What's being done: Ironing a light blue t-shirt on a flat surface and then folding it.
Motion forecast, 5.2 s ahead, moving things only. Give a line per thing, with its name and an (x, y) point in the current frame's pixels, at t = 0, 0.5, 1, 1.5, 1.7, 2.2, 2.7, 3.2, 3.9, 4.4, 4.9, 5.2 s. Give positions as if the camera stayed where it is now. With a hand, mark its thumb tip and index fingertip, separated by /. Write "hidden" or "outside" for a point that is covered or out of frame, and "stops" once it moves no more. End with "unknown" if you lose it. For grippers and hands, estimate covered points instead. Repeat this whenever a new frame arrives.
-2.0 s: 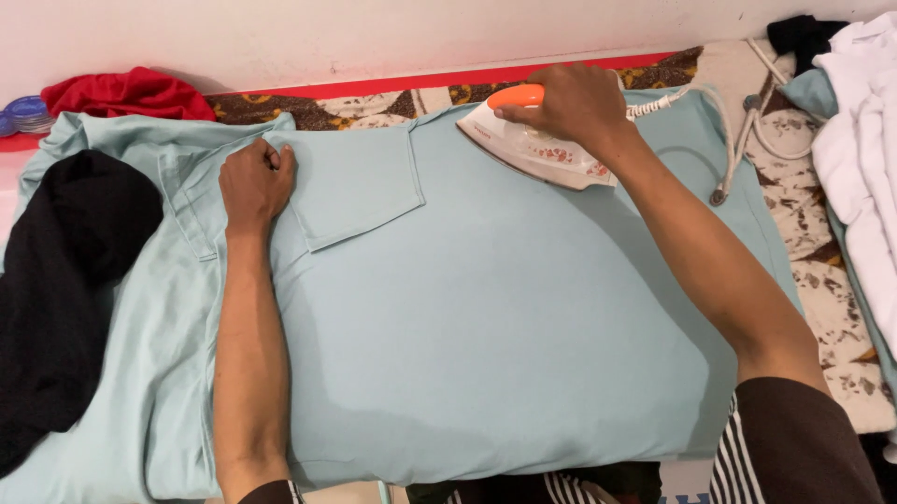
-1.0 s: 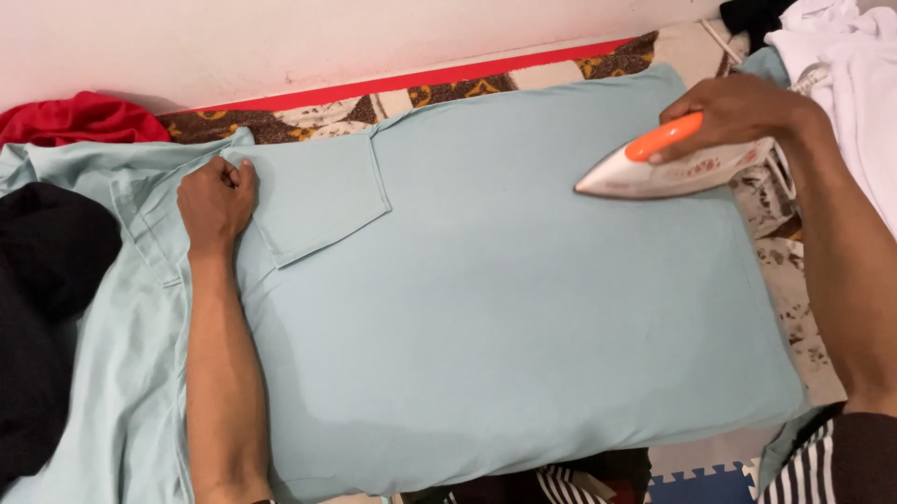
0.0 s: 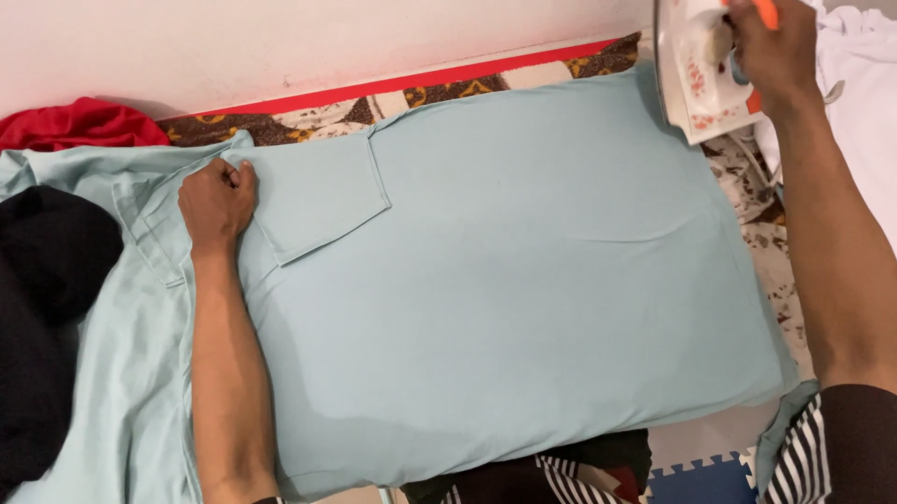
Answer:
white iron with orange handle: (712, 59) (729, 30) (728, 34) (724, 29) (727, 25) (709, 47) (709, 47) (709, 47) (709, 47) hidden hidden hidden
left hand: (243, 166)/(235, 192) (242, 168)/(232, 196) (241, 168)/(232, 195) (245, 170)/(232, 194) (244, 171)/(232, 196) (244, 171)/(230, 195) (245, 172)/(234, 195) (248, 178)/(231, 192) (285, 470)/(265, 439) outside/(299, 496) outside (264, 419)/(277, 371)
right hand: outside/(747, 32) (779, 9)/(763, 25) (750, 23)/(750, 28) (729, 40)/(762, 22) (733, 36)/(776, 15) (631, 56)/(653, 34) (526, 127)/(536, 106) (540, 118)/(536, 96) (519, 175)/(544, 122) (464, 290)/(458, 235) (406, 434)/(371, 406) (381, 322)/(367, 308)

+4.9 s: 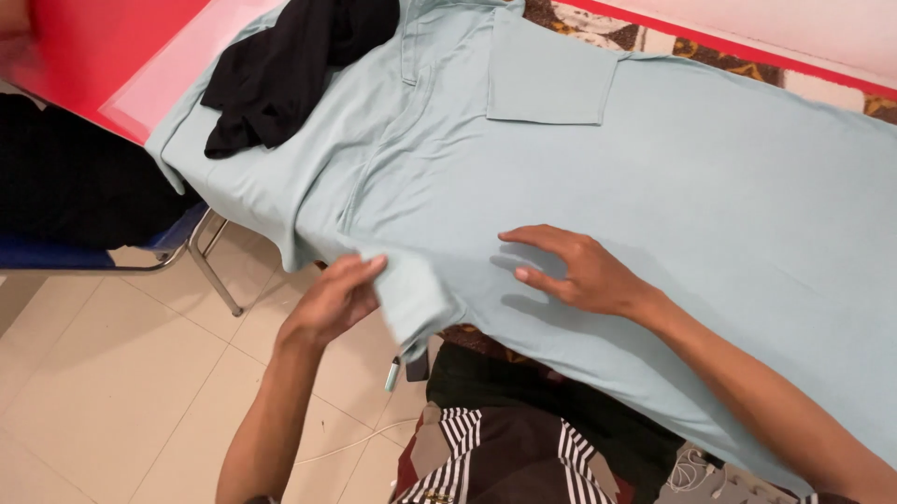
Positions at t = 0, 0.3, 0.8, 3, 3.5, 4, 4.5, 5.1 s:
white iron with orange handle: hidden hidden hidden hidden (464, 217) (426, 223) (466, 208) (503, 241)
left hand: (391, 252)/(392, 267) (436, 184)/(453, 168) (368, 219)/(368, 201) (367, 215)/(362, 216) (347, 217)/(349, 215) (336, 223)/(339, 220) stops
right hand: (518, 272)/(503, 238) (551, 184)/(535, 177) (538, 241)/(533, 218) unknown

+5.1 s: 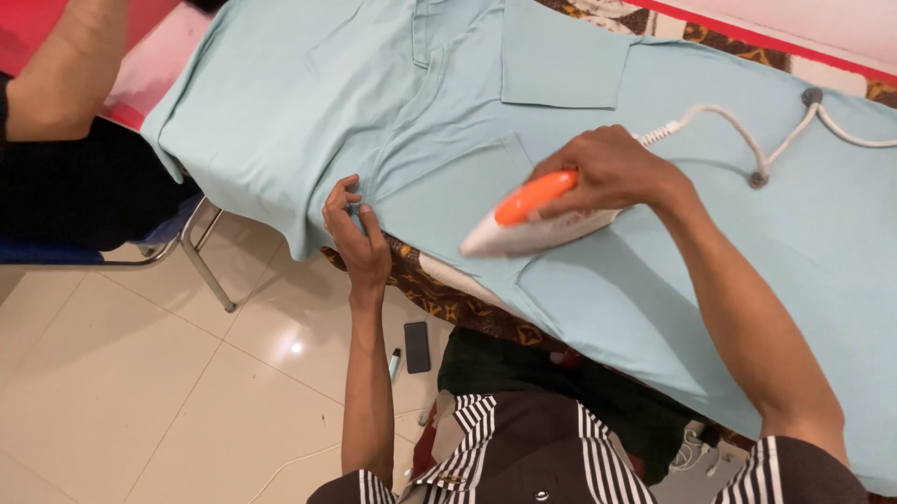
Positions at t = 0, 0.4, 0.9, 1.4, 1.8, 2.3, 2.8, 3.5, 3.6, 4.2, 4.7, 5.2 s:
white iron with orange handle: (541, 216) (515, 198) (457, 169) (471, 150) (532, 203) (573, 233) (590, 262) (665, 275) (697, 241) (728, 244) (604, 206) (517, 184)
left hand: (356, 206)/(362, 203) (355, 207)/(361, 204) (353, 211)/(359, 202) (358, 216)/(358, 193) (354, 211)/(365, 199) (356, 211)/(364, 199) (357, 212)/(365, 202) (363, 216)/(380, 202) (364, 218)/(384, 205) (573, 316)/(565, 274) (555, 332)/(564, 323) (376, 237)/(372, 219)
right hand: (534, 216)/(534, 196) (493, 195)/(503, 174) (429, 159)/(447, 141) (437, 139)/(462, 124) (511, 209)/(514, 192) (563, 230)/(572, 210) (587, 264)/(588, 241) (670, 276)/(666, 262) (686, 221)/(700, 214) (725, 214)/(738, 226) (597, 185)/(609, 167) (491, 156)/(536, 165)

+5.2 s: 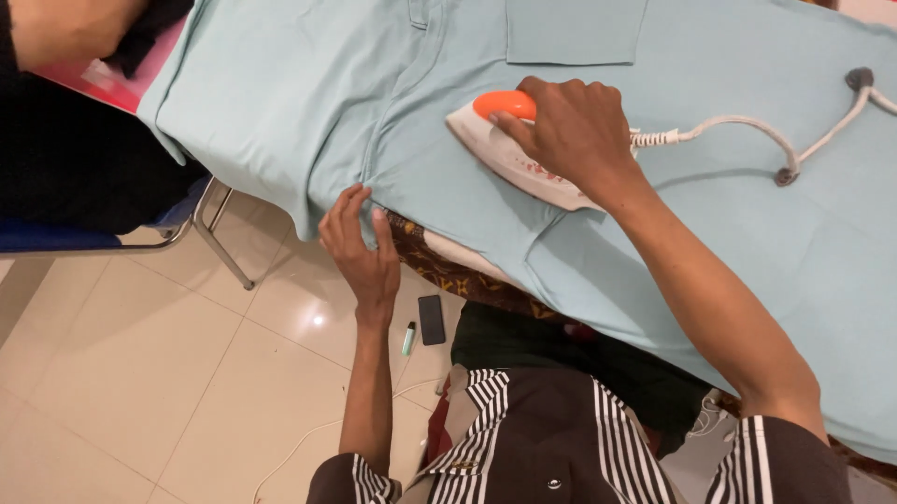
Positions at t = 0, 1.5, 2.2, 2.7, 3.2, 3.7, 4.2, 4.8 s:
white iron with orange handle: (524, 148) (525, 171) (462, 161) (465, 113) (508, 146) (569, 210) (633, 246) (884, 194)
left hand: (377, 211)/(372, 193) (362, 193)/(360, 190) (362, 194)/(359, 193) (361, 197)/(360, 194) (361, 196)/(359, 194) (363, 193)/(360, 193) (369, 194)/(364, 190) (370, 198)/(370, 196)
right hand: (495, 119)/(544, 127) (501, 157)/(522, 145) (431, 153)/(452, 126) (425, 90)/(472, 83) (481, 136)/(518, 130) (554, 213)/(570, 194) (625, 252)/(625, 220) (862, 171)/outside

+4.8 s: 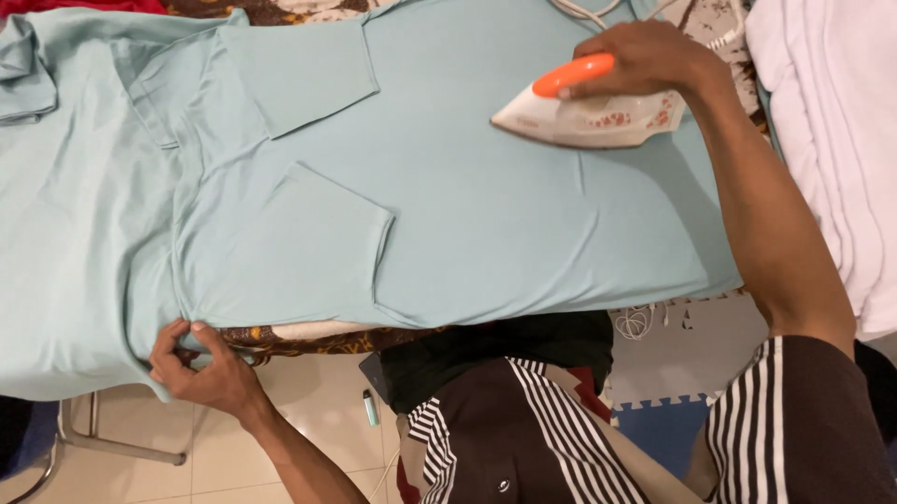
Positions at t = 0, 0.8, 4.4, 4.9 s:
white iron with orange handle: (589, 106) (665, 87) hidden hidden
left hand: (191, 328)/(188, 327) (194, 325)/(192, 322) (412, 51)/(404, 33) (416, 68)/(407, 43)
right hand: (564, 98)/(603, 93) (647, 64)/(697, 42) unknown

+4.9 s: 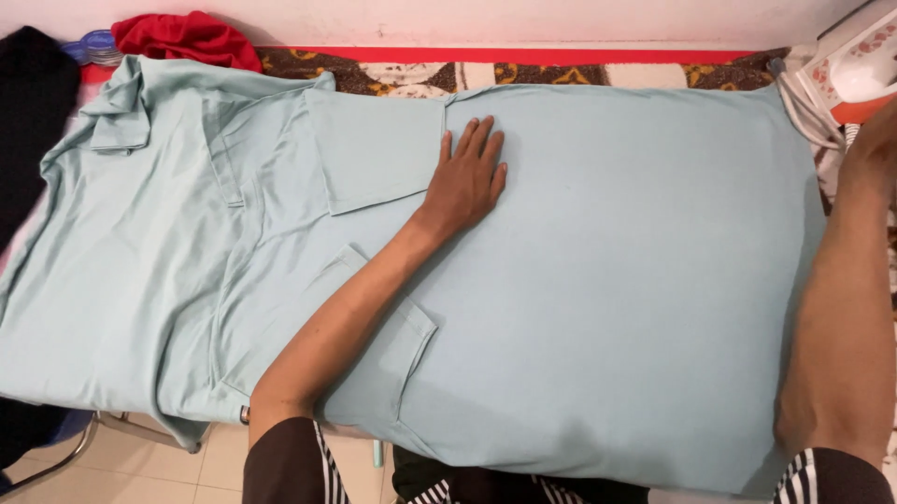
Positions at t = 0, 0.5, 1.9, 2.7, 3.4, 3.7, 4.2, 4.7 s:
light blue t-shirt: (530, 280) (530, 280) (527, 246) (525, 259) (529, 386) (537, 321) (523, 227) (521, 202)
left hand: (504, 165)/(500, 136) (442, 301)/(448, 267) (311, 384)/(333, 364) (280, 409)/(297, 392) outside (207, 262)/(223, 242) (330, 90)/(341, 99) (342, 74)/(349, 69)

